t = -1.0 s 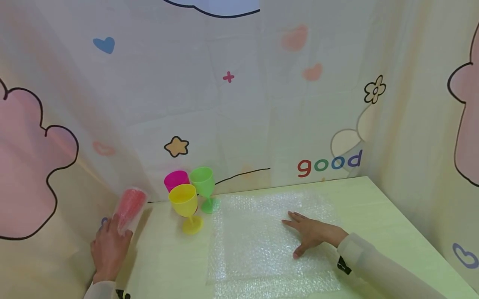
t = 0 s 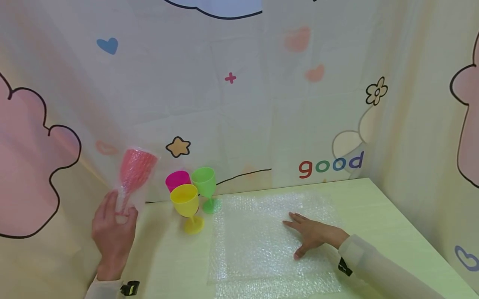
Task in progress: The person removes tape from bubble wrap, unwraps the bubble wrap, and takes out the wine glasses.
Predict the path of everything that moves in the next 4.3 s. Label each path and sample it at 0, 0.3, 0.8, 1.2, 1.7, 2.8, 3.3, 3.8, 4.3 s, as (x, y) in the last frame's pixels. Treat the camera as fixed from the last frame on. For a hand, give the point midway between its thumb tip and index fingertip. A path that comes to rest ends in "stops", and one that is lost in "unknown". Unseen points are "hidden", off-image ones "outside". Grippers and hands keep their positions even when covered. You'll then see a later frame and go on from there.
red plastic wine glass: (134, 176) (146, 168) (195, 168) (226, 176) (245, 195) (251, 218) (253, 219) (257, 222) (259, 225)
clear bubble wrap sheet: (134, 181) (146, 173) (193, 173) (224, 180) (243, 201) (251, 224) (252, 225) (257, 226) (261, 229)
left hand: (134, 196) (144, 190) (185, 190) (214, 192) (229, 201) (240, 217) (242, 216) (255, 223) (259, 223)

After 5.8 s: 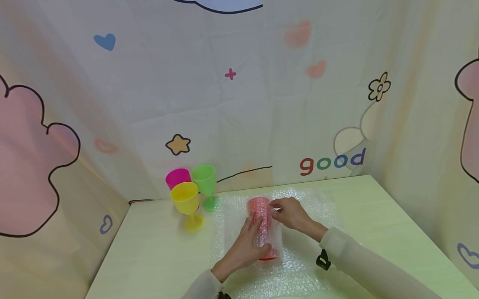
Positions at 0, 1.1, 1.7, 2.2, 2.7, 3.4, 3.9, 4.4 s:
clear bubble wrap sheet: (266, 228) (272, 227) (274, 228) (275, 228) (276, 227) (279, 228) stops
left hand: (268, 224) (271, 216) (276, 223) (278, 214) (280, 216) (277, 217) (275, 214) (280, 216)
right hand: (271, 206) (277, 200) (282, 200) (273, 194) (272, 191) (281, 193) (276, 191) (271, 192)

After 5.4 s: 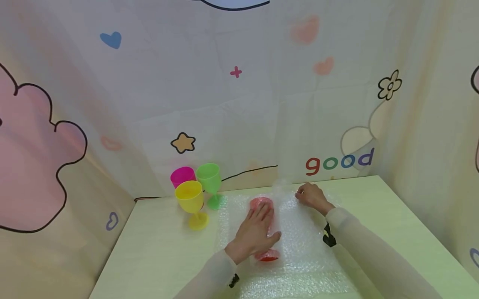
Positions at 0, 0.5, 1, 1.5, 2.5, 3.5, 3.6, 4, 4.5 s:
red plastic wine glass: (263, 223) (264, 223) (264, 223) (259, 222) (258, 223) (247, 224) stops
clear bubble wrap sheet: (286, 226) (289, 230) (288, 230) (286, 229) (283, 232) (279, 234) (279, 234) (280, 235) hidden
left hand: (277, 215) (277, 215) (276, 215) (267, 214) (266, 211) (260, 219) (257, 219) (249, 217) (245, 228)
right hand: (296, 191) (285, 213) (284, 223) unknown

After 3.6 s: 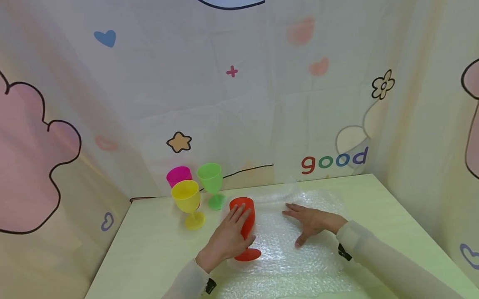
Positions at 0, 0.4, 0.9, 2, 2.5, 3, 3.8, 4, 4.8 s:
red plastic wine glass: (244, 223) (244, 224) (243, 224) (245, 226) (246, 222) (229, 208) (185, 205) (173, 209) (157, 216)
left hand: (254, 218) (245, 216) (242, 227) (253, 245) (254, 244) (238, 230) (199, 219) (191, 218) (177, 223)

